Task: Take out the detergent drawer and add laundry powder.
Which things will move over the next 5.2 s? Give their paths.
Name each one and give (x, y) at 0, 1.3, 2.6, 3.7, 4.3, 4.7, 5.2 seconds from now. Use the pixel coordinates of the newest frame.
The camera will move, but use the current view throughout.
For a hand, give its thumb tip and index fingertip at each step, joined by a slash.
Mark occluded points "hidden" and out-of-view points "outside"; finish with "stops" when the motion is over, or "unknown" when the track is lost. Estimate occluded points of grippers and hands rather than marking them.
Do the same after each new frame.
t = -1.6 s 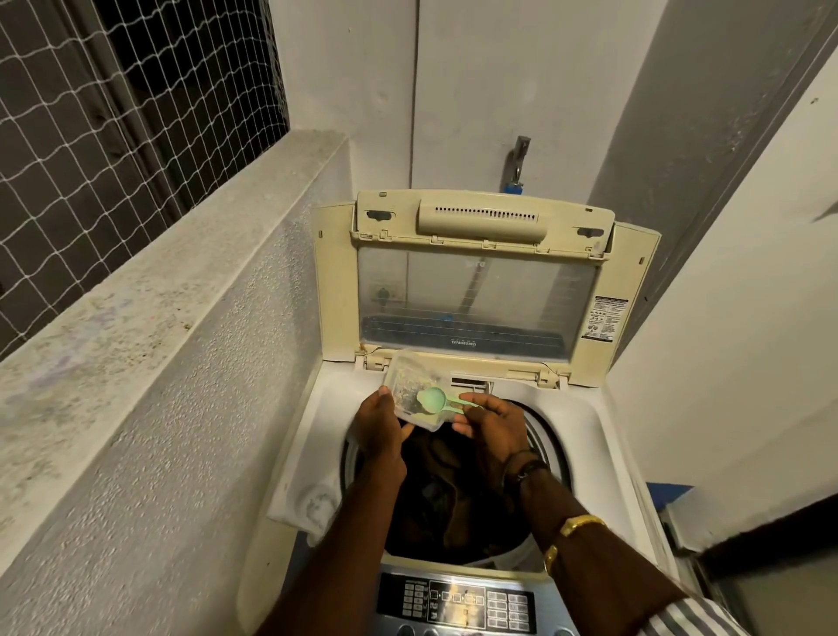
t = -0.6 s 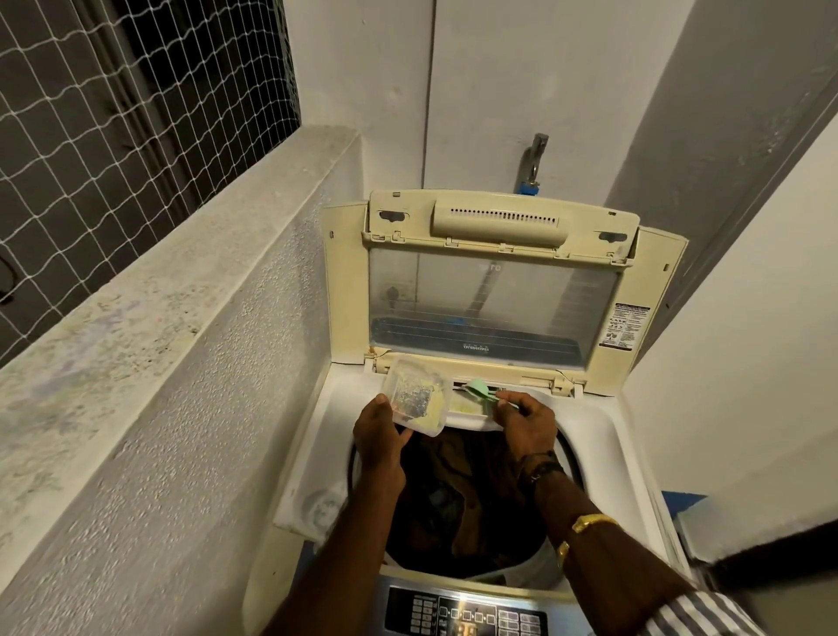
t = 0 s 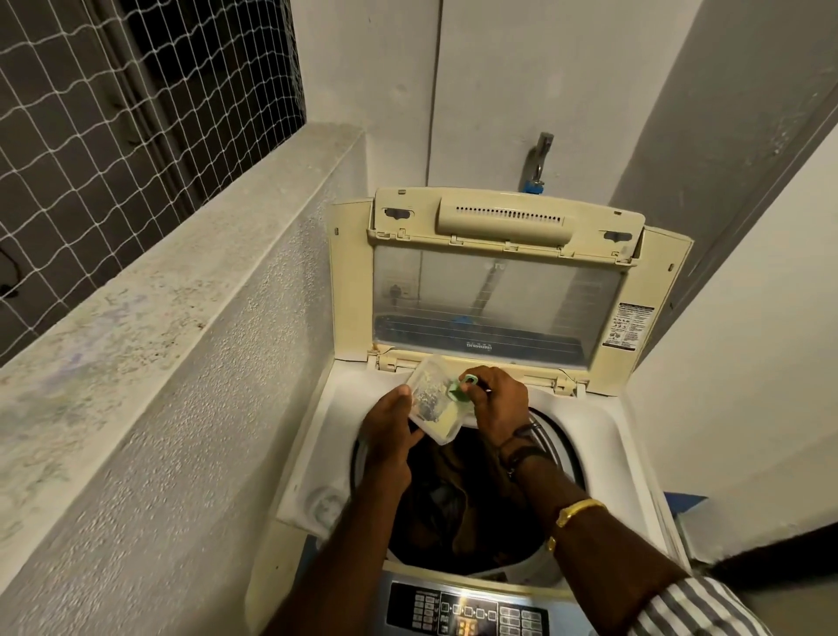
clear plastic detergent container: (435, 399) (428, 391) (424, 389) (441, 391) (431, 387) (416, 385) (417, 386)
green plastic scoop: (460, 388) (458, 396) (484, 383) (450, 409) (463, 399) (492, 387) (474, 393)
left hand: (405, 390)/(410, 390) (397, 392)/(402, 387) (395, 391)/(399, 387) (420, 387)/(417, 383) (400, 391)/(401, 383) (389, 388)/(390, 386) (388, 389)/(389, 387)
right hand: (465, 381)/(462, 381) (478, 395)/(476, 396) (502, 374)/(498, 377) (467, 397)/(461, 399) (483, 394)/(478, 396) (512, 383)/(507, 386) (482, 391)/(479, 390)

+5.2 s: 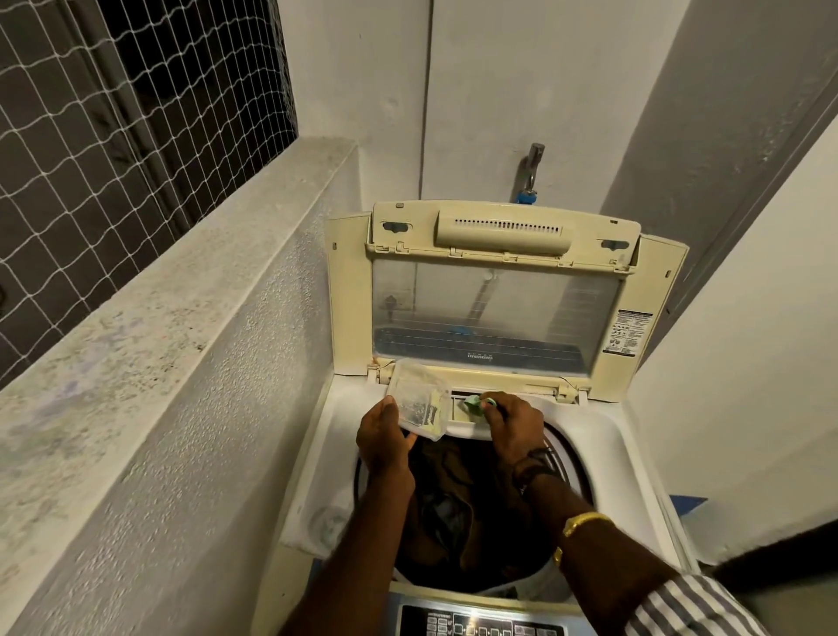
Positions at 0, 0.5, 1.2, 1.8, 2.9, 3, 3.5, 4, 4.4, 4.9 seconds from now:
clear plastic detergent container: (419, 399) (417, 401) (417, 408) (408, 418) (396, 455) (386, 458) (294, 459) (100, 452) outside outside
green plastic scoop: (477, 404) (473, 408) (453, 391) (420, 426) (411, 455) (403, 456) (316, 440) (162, 414) (48, 443) (31, 458)
left hand: (390, 403)/(391, 401) (388, 404)/(392, 403) (389, 417)/(387, 411) (375, 428)/(377, 422) (365, 481)/(371, 483) (357, 490)/(363, 491) (257, 511)/(257, 504) (39, 539)/(24, 529) outside outside
right hand: (485, 402)/(482, 401) (481, 407)/(477, 404) (477, 400)/(478, 397) (432, 435)/(439, 440) (430, 439)/(431, 439) (420, 437)/(420, 436) (334, 410)/(330, 408) (187, 376)/(183, 371) (84, 410)/(75, 409) (78, 431)/(85, 429)

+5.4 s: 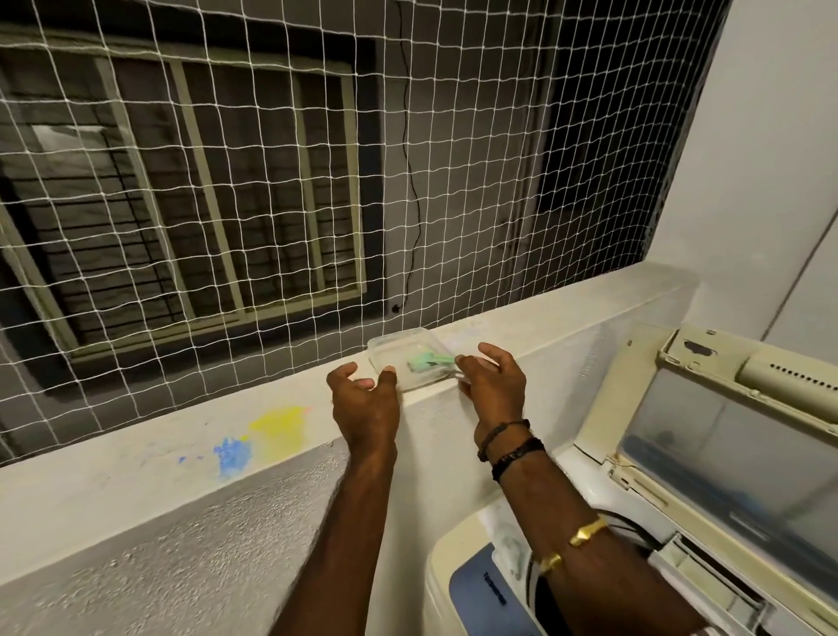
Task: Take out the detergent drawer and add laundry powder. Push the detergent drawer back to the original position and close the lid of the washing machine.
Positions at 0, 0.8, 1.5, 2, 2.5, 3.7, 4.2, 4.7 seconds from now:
clear plastic detergent container: (410, 359) (428, 364) stops
left hand: (390, 362)/(357, 362) (512, 416)/(518, 410) (638, 502)/(644, 494) (667, 523)/(674, 517) (665, 527)/(669, 524) (667, 562)/(654, 567) (674, 564)/(664, 573) (684, 552)/(677, 567)
right hand: (457, 357)/(475, 345) (557, 416)/(558, 404) (672, 515)/(680, 505) (724, 551)/(733, 543) (756, 596)/(758, 590) (746, 632)/outside (743, 630)/(745, 631) (762, 616)/(762, 622)

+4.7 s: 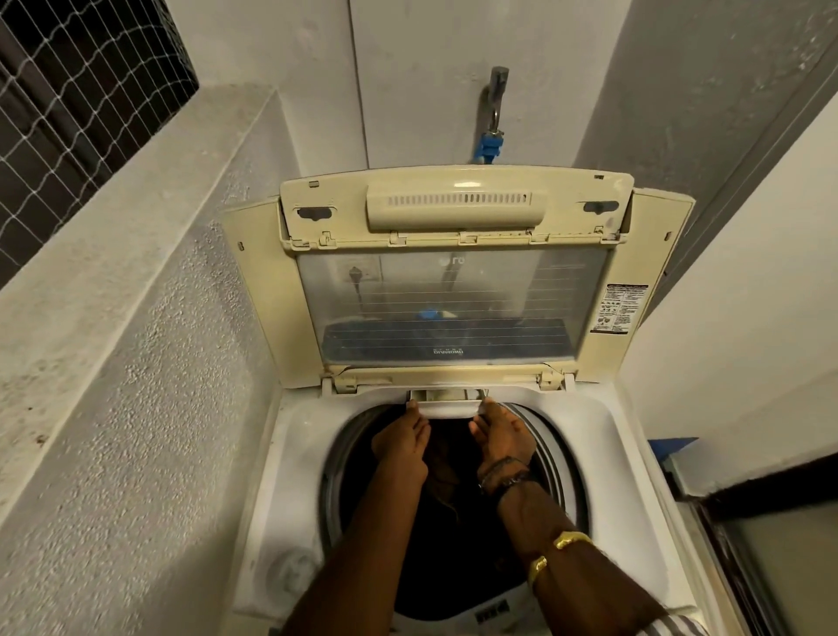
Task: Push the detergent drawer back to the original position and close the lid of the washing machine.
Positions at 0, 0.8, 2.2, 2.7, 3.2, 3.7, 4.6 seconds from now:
washing machine lid with window: (453, 285) (453, 285) (453, 285) (453, 285) (453, 285) (455, 283) (462, 299)
left hand: (423, 404)/(425, 414) (419, 409)/(421, 403) (423, 408)/(427, 418) (418, 363)/(385, 337) (430, 262)/(389, 197) (423, 209)/(397, 165) (410, 264)/(391, 201)
right hand: (485, 403)/(486, 407) (481, 394)/(483, 406) (486, 406)/(490, 414) (480, 367)/(497, 362) (499, 212)/(524, 191) (476, 202)/(505, 172) (482, 244)/(525, 205)

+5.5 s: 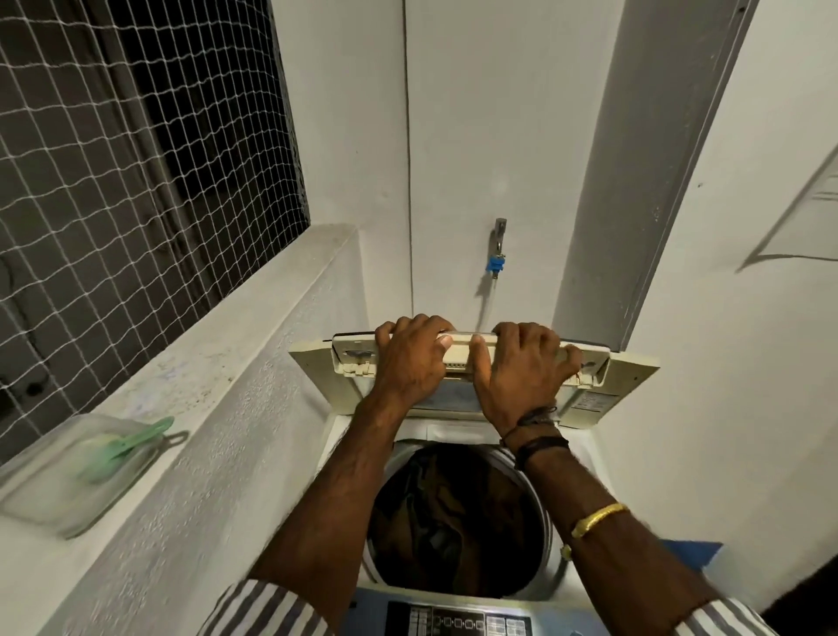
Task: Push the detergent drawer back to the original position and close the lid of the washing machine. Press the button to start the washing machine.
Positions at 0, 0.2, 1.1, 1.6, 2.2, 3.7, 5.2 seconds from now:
washing machine lid with window: (465, 376) (466, 388) (462, 430) (461, 466) (460, 482) (459, 482) (458, 490)
left hand: (443, 336)/(451, 332) (442, 359)/(453, 355) (446, 463)/(447, 446) (440, 557)/(440, 535) (439, 572)/(444, 564) (433, 578)/(438, 569) outside
right hand: (484, 341)/(500, 340) (479, 357)/(497, 366) (474, 448)/(491, 452) (474, 531)/(489, 544) (481, 581)/(483, 584) (486, 589)/(479, 584) outside

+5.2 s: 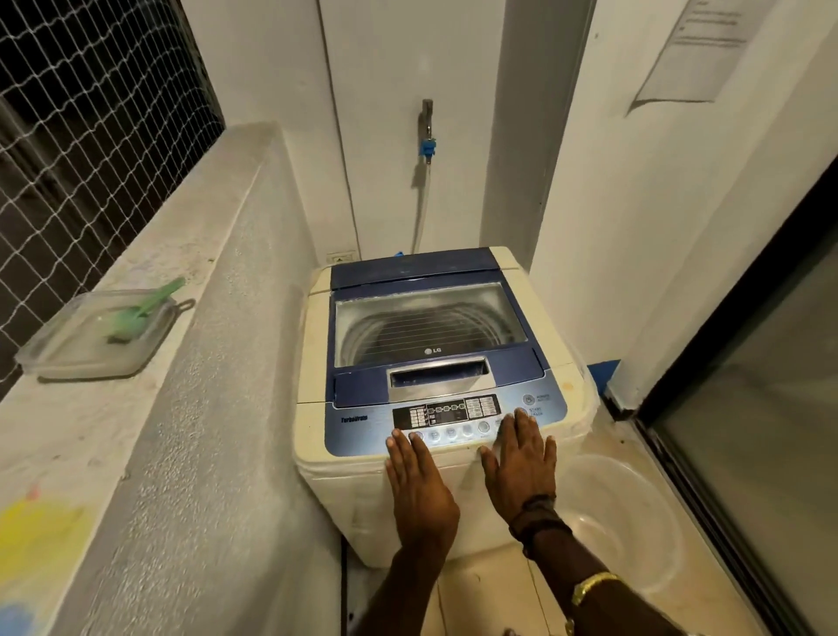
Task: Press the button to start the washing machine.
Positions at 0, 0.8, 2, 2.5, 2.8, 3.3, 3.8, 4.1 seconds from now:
left hand: (449, 503)/(420, 446) (438, 495)/(417, 445) (444, 492)/(414, 434) (444, 494)/(415, 432) (433, 494)/(414, 433) (444, 497)/(430, 430) (441, 497)/(431, 431) (449, 499)/(430, 431)
right hand: (485, 442)/(510, 420) (517, 458)/(531, 416) (483, 477)/(509, 414) (484, 479)/(508, 415) (481, 480)/(506, 415) (480, 483)/(506, 415) stops

